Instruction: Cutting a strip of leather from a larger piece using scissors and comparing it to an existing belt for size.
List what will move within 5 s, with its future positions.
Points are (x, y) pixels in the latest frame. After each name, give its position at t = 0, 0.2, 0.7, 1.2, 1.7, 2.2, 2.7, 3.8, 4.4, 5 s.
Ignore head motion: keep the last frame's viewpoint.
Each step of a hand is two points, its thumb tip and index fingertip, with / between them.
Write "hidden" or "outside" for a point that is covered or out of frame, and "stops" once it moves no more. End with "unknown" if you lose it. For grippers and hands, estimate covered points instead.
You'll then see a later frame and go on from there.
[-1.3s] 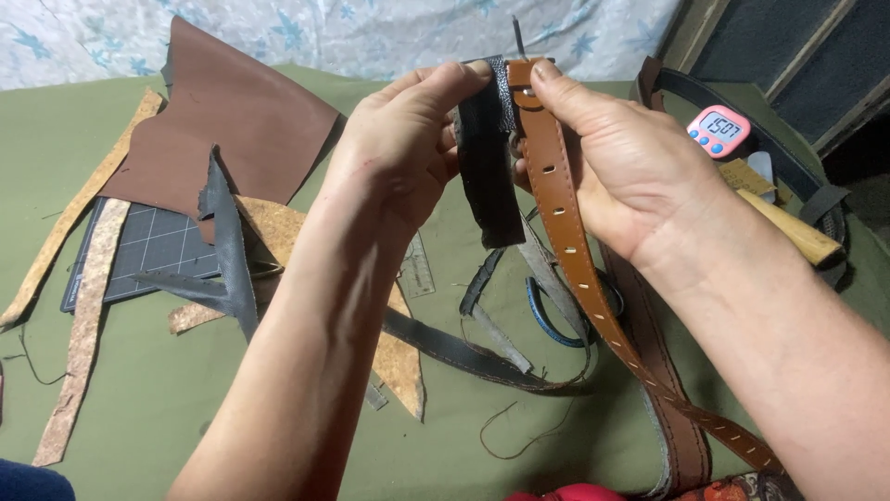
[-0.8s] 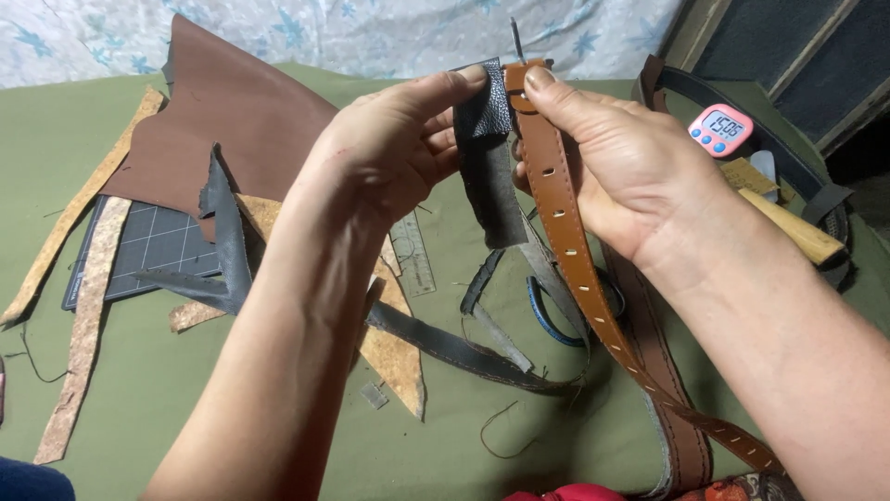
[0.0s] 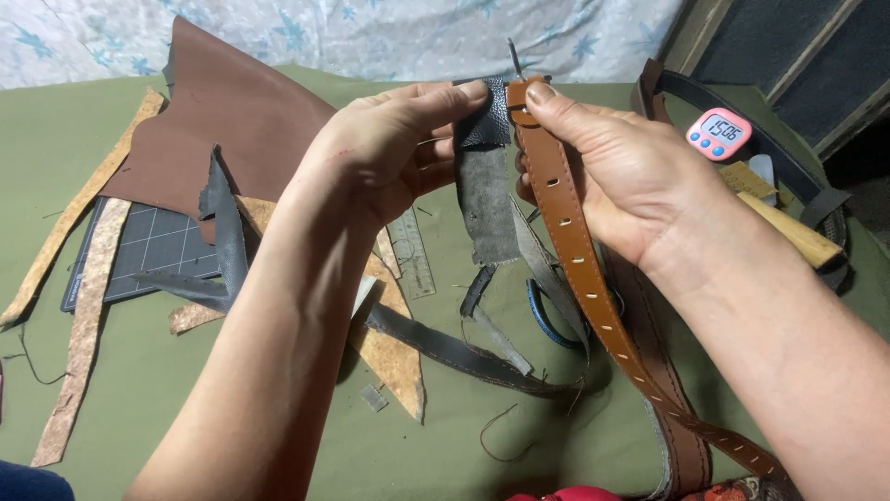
short black leather strip: (485, 173) (486, 172) (482, 169) (504, 162) (525, 146) (517, 140) (517, 185) (485, 278) (467, 294) (496, 237)
tan leather belt with punched holes: (592, 298) (594, 296) (593, 293) (598, 280) (682, 280) (701, 295) (701, 295) (701, 295) (701, 295) hidden
left hand: (483, 95)/(483, 99) (483, 93)/(482, 100) (482, 90)/(485, 97) (505, 83)/(503, 95) (507, 78)/(500, 87) (494, 77)/(484, 91) (470, 98)/(470, 129) (455, 236)/(443, 258) (435, 254)/(407, 271) (454, 194)/(447, 214)
right hand: (534, 96)/(515, 102) (535, 92)/(514, 99) (533, 88)/(512, 106) (555, 81)/(532, 93) (609, 89)/(605, 99) (570, 64)/(540, 84) (493, 141)/(497, 163) (471, 254)/(461, 247) (459, 259)/(444, 261) (486, 200)/(473, 218)

